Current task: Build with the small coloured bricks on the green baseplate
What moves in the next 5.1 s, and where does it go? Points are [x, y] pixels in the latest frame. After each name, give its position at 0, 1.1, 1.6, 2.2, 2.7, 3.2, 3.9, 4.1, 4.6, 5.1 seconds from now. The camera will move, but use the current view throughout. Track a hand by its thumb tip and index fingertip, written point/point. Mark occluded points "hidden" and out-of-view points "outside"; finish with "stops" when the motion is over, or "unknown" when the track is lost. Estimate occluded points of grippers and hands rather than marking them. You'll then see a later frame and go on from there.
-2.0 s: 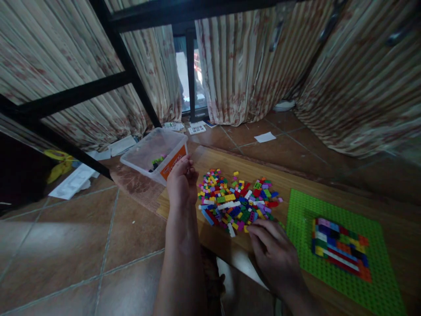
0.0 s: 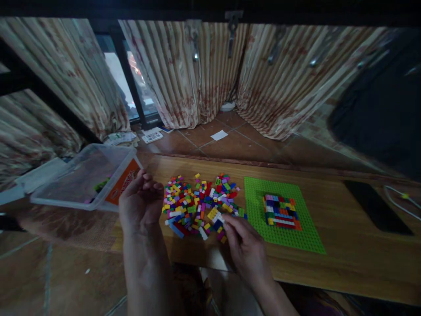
small yellow brick: hidden [210, 215] [216, 212] [231, 195] [244, 194] [211, 181] [251, 195] [265, 200] hidden hidden
left hand: [145, 174]/[141, 174] [141, 176]/[138, 175] [181, 175]/[180, 178] [233, 197]/[234, 196] [251, 195]/[248, 195] [219, 182]/[212, 179] [261, 197]/[254, 194] [269, 203]/[265, 201] [271, 207]/[270, 199] [271, 211]/[270, 200]
right hand: [228, 227]/[220, 218] [210, 230]/[203, 224] [220, 217]/[211, 209] [235, 202]/[235, 190] [248, 196]/[244, 198] [228, 209]/[222, 208] [255, 201]/[251, 196] [272, 203]/[266, 200] [296, 208]/[291, 208] [292, 206]/[289, 206]

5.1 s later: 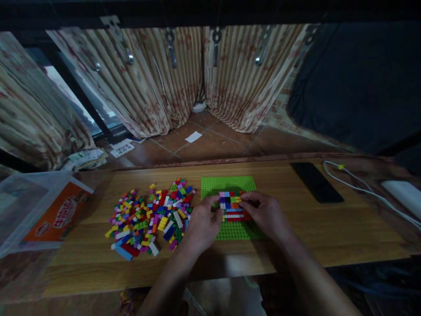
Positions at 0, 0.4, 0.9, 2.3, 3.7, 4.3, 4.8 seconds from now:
left hand: [221, 210]/[223, 198] [221, 210]/[223, 197] [221, 212]/[224, 198] [133, 188]/[133, 185] [137, 188]/[138, 186] [144, 188]/[142, 184] [148, 186]/[146, 183]
right hand: [240, 201]/[239, 201] [239, 197]/[244, 190] [237, 197]/[240, 192] [193, 245]/[188, 235] [190, 244]/[186, 233] [194, 222]/[187, 218] [190, 219]/[182, 218]

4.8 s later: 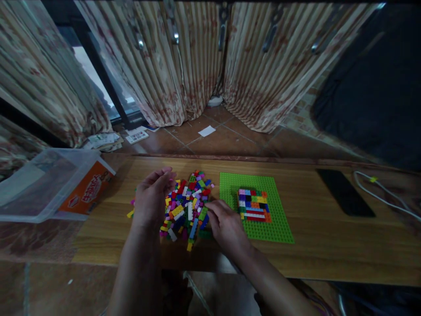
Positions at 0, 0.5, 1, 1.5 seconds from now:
left hand: [176, 173]/[172, 170] [171, 172]/[169, 171] [170, 173]/[168, 171] [167, 173]/[166, 171]
right hand: [210, 211]/[202, 208] [206, 241]/[200, 237] [209, 236]/[202, 231] [201, 229]/[196, 222]

